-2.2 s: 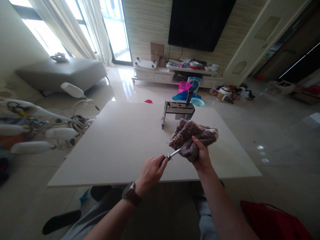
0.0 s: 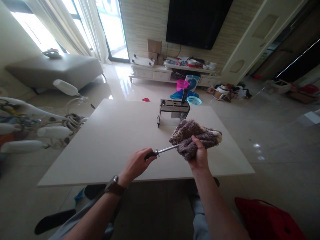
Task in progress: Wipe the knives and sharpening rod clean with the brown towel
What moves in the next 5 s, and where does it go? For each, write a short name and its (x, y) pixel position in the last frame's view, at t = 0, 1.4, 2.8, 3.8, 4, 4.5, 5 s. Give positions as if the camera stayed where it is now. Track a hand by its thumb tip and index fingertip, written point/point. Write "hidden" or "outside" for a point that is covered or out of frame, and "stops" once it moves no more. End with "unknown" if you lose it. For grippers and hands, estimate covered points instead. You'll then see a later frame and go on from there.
brown fluffy towel: (195, 137) hidden (189, 140) (185, 141) (182, 143) (194, 139) (186, 142)
left hand: (156, 157)/(152, 158) (162, 157)/(158, 159) (166, 159)/(163, 159) (166, 159)/(165, 157) (167, 159)/(165, 157) (161, 159)/(160, 163) (164, 162)/(161, 161)

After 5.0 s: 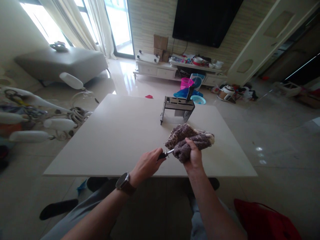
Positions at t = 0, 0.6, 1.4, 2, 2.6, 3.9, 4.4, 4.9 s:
brown fluffy towel: (188, 141) (200, 137) (187, 140) (194, 139) (200, 138) (195, 140) (200, 140) (185, 144)
left hand: (165, 159)/(162, 158) (161, 157)/(158, 163) (165, 159)/(160, 160) (164, 154)/(161, 165) (165, 157)/(161, 163) (167, 156)/(162, 168) (167, 162)/(161, 161) (171, 159)/(166, 161)
right hand: (186, 138)/(189, 137) (197, 136)/(201, 136) (185, 139)/(188, 138) (193, 137)/(195, 137) (199, 137)/(201, 136) (195, 138)/(197, 137) (198, 138)/(200, 137) (184, 141)/(186, 140)

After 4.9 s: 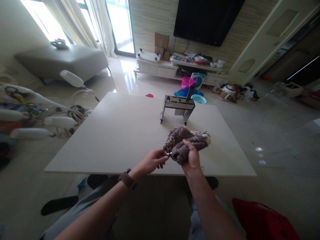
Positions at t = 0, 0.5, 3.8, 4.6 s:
brown fluffy towel: (185, 143) hidden hidden (169, 139)
black-handled steel sharpening rod: (174, 153) (176, 152) (168, 151) (167, 133)
left hand: (170, 157)/(165, 160) (168, 155)/(163, 165) (156, 142)/(164, 156) (154, 142)/(153, 149)

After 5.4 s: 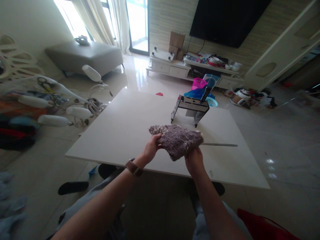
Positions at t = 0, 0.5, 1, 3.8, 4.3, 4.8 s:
brown fluffy towel: (177, 140) (156, 130) (158, 124) (142, 130) stops
black-handled steel sharpening rod: (212, 144) (190, 135) (170, 135) (151, 146) (150, 145) (153, 145)
left hand: (161, 134)/(164, 136) (147, 125)/(154, 124) (146, 124)/(154, 123) (127, 120)/(148, 119) unknown
right hand: (187, 141)/(187, 140) (182, 149)/(182, 151) (171, 149)/(174, 151) (158, 155)/(158, 161) (159, 156)/(161, 160) (158, 156)/(161, 159)

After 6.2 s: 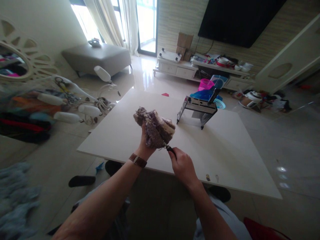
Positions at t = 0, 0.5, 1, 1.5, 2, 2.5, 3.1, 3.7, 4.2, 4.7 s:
brown fluffy towel: (155, 127) (160, 129) (157, 125) (164, 132) (162, 130) (162, 130) (159, 128) (149, 122) (157, 126) (153, 125)
black-handled steel sharpening rod: (163, 142) (167, 143) (165, 138) (171, 144) (170, 142) (169, 140) (167, 140) (164, 139) stops
left hand: (147, 118)/(163, 119) (162, 126)/(166, 123) (155, 122)/(165, 122) (167, 131)/(168, 127) (163, 128)/(169, 127) (164, 128)/(170, 126) (161, 124)/(166, 122) (150, 117)/(158, 113) (159, 123)/(165, 121) (155, 121)/(163, 118)
right hand: (169, 151)/(170, 156) (171, 151)/(170, 156) (172, 153)/(177, 153) (173, 152)/(174, 152) (173, 150)/(172, 150) (174, 150)/(176, 149) (174, 147)/(173, 152) stops

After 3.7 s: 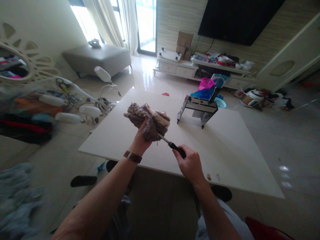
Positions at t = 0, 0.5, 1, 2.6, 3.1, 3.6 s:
brown fluffy towel: (148, 121) (157, 126) (153, 124) (157, 127) stops
left hand: (149, 116)/(158, 113) (158, 123)/(164, 121) (155, 120)/(162, 118) (159, 122)/(165, 121) unknown

